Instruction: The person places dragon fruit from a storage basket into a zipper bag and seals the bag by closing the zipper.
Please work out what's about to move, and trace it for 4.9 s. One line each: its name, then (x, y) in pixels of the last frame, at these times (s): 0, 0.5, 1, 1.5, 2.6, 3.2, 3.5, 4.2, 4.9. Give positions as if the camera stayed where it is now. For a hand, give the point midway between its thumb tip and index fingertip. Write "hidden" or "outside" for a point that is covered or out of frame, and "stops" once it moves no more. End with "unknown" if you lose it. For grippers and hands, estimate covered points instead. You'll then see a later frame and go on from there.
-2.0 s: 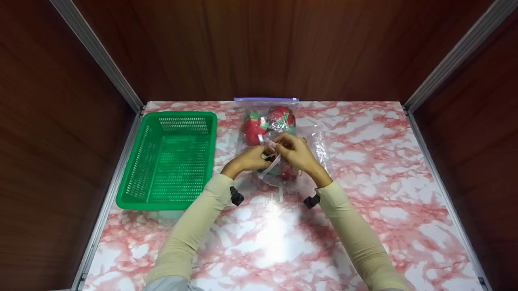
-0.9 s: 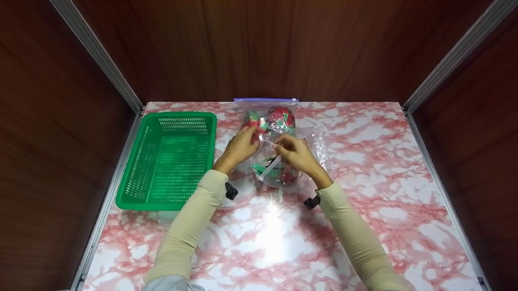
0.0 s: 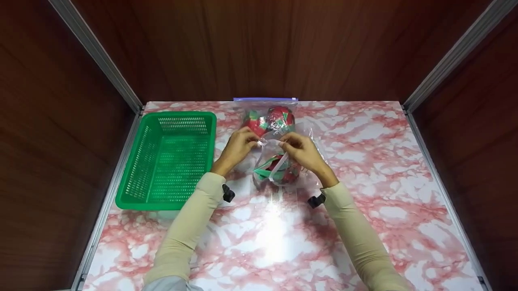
clear zipper bag with pink zip strip: (287, 160) (284, 160) (282, 159) (283, 158) (277, 155) (271, 152) (269, 151) (269, 149) (272, 142)
red dragon fruit with green leaves: (279, 169) (283, 168) (289, 166) (289, 164) (275, 165) (268, 163) (266, 163) (268, 162) (274, 157)
left hand: (264, 139) (269, 142) (275, 138) (277, 133) (270, 123) (259, 116) (256, 114) (252, 113) (244, 110)
right hand: (283, 142) (293, 136) (300, 130) (302, 127) (297, 127) (297, 143) (294, 165) (299, 163) (314, 137)

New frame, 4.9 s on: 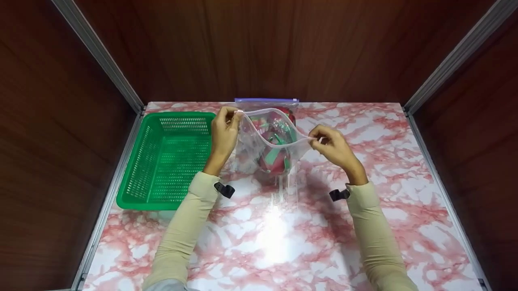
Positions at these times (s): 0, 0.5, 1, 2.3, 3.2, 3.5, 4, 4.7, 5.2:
left hand: (245, 110) (235, 107) (233, 110) (238, 122) (244, 124) (246, 124) (247, 123) stops
right hand: (315, 138) (320, 125) (324, 119) (326, 121) (329, 121) (331, 122) (332, 118) (312, 107) (293, 102)

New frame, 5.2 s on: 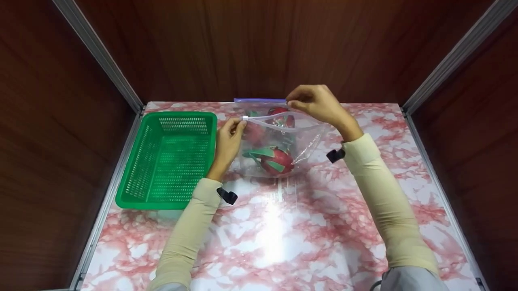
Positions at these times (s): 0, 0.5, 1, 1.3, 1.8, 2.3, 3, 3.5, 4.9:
right hand: (292, 101) (276, 103) (265, 104) (258, 108) (250, 112) (250, 114) (248, 116) (249, 117) (265, 119)

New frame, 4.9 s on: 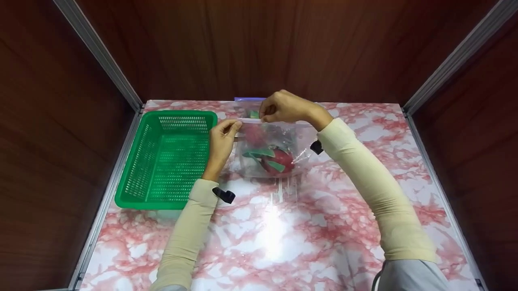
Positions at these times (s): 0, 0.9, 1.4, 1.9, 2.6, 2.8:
left hand: (245, 121) (239, 120) (239, 120) (235, 119) stops
right hand: (266, 119) (283, 118) (289, 118) (295, 118) (304, 117) (307, 117)

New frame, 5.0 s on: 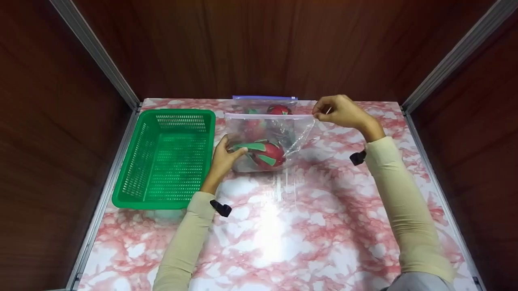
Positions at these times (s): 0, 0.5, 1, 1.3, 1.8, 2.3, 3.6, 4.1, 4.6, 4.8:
clear zipper bag with pink zip strip: (267, 142) (267, 143) (268, 145) (267, 144) (268, 142) (268, 140) (282, 136) (297, 132) (309, 130) (312, 129)
red dragon fruit with green leaves: (266, 154) (266, 155) (267, 155) (267, 155) (266, 154) (266, 152) (279, 155) (295, 152) (308, 150) (312, 150)
left hand: (247, 139) (248, 140) (248, 140) (247, 140) (247, 141) (247, 146) (261, 151) (276, 149) (287, 150) (292, 149)
right hand: (318, 114) (312, 123) (301, 144) (294, 152) (289, 152) (289, 154) (302, 152) (316, 148) (331, 144) (335, 143)

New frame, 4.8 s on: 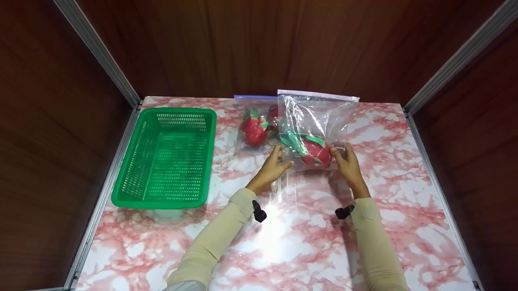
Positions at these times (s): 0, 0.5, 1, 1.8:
clear zipper bag with pink zip strip: (314, 130) (322, 125) (325, 124) (328, 127)
red dragon fruit with green leaves: (313, 151) (321, 146) (325, 142) (328, 142)
left hand: (293, 150) (302, 142) (307, 137) (305, 139)
right hand: (336, 145) (344, 138) (349, 133) (350, 134)

